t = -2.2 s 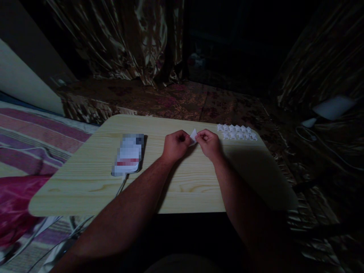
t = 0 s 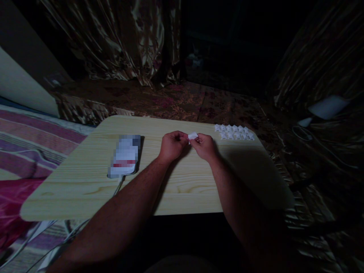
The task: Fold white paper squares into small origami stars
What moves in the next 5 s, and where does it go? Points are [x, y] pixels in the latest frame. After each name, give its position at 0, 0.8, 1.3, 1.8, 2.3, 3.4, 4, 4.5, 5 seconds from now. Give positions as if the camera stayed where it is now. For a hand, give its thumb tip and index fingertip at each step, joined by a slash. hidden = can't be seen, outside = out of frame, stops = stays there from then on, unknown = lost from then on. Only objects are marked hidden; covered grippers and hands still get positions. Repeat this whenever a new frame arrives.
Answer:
right hand: [191, 140]/[191, 142] [189, 141]/[192, 145] [190, 138]/[196, 133] [191, 138]/[192, 136] [190, 139]/[191, 139] stops

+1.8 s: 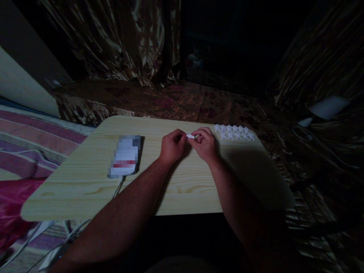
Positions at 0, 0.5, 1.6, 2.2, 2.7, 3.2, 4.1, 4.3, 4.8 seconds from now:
white folded paper square: [191, 136] [188, 138] [190, 138] [189, 138] [189, 139] [189, 139] [198, 158] stops
left hand: [186, 137]/[187, 138] [187, 138]/[188, 139] [188, 139]/[189, 139] [188, 139]/[189, 139] [190, 139]/[189, 139] [189, 138]/[188, 140] [202, 152]/[199, 152] stops
right hand: [191, 138]/[192, 136] [191, 139]/[191, 139] [192, 139]/[190, 139] [193, 140]/[190, 139] [193, 139]/[189, 138] [192, 140]/[190, 138] [193, 136]/[192, 144] stops

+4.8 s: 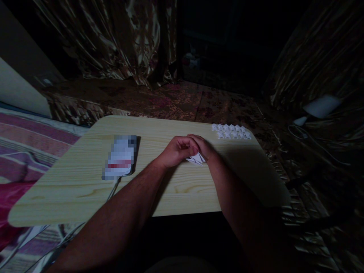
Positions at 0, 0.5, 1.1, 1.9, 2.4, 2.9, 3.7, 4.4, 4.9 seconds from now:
white folded paper square: [196, 159] [186, 139] [186, 138] [185, 138] [186, 138] [187, 140] [186, 141] [187, 142] [188, 145]
left hand: [198, 152]/[196, 152] [185, 133]/[184, 133] [185, 135]/[182, 131] [184, 133]/[181, 131] [185, 135]/[182, 131] [187, 136]/[184, 132] [186, 137]/[184, 136] [186, 136]/[185, 139] [188, 141]/[184, 144]
right hand: [190, 136]/[189, 143] [190, 135]/[190, 137] [191, 134]/[190, 135] [188, 136]/[188, 137] [190, 135]/[189, 138] [190, 136]/[190, 138] [189, 136]/[189, 138] [190, 138]/[191, 140] [189, 140]/[191, 142]

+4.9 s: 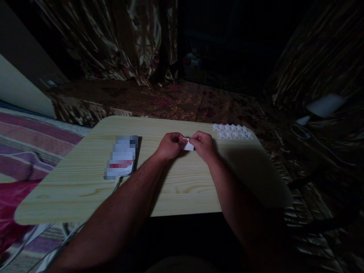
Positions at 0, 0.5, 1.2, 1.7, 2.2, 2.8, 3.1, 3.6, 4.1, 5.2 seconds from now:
white folded paper square: [189, 145] [190, 145] [189, 145] [188, 142] [187, 141] [184, 139] [184, 139] [184, 143] [187, 144] [189, 144]
left hand: [188, 141]/[185, 144] [190, 142]/[186, 146] [190, 144]/[185, 147] [192, 146]/[189, 145] [189, 142]/[186, 142] [184, 135]/[183, 135] [184, 135]/[183, 131] [186, 138]/[187, 135] stops

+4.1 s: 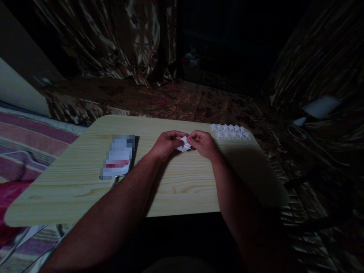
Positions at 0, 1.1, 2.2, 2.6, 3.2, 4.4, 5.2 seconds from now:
left hand: [186, 143]/[187, 136] [188, 144]/[186, 137] [188, 141]/[185, 139] [187, 140]/[186, 139] [186, 139]/[185, 141] [184, 136]/[185, 137] [181, 133]/[181, 134]

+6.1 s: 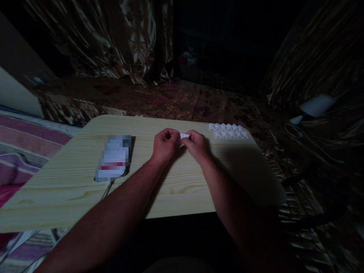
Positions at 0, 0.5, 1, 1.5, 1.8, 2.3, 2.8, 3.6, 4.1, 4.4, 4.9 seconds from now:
white folded paper square: [184, 139] [183, 136] [184, 137] [185, 137] [184, 140] [182, 136] [186, 136] [187, 141] [184, 138] [179, 132] [178, 133]
right hand: [183, 140]/[184, 139] [181, 139]/[183, 138] [183, 139]/[184, 138] [184, 138]/[184, 137] [185, 136]/[185, 137] [185, 136]/[185, 134] [185, 138]/[185, 137] [186, 141]/[186, 142] [189, 136]/[189, 134] [190, 134]/[192, 133] [186, 136]/[188, 135]

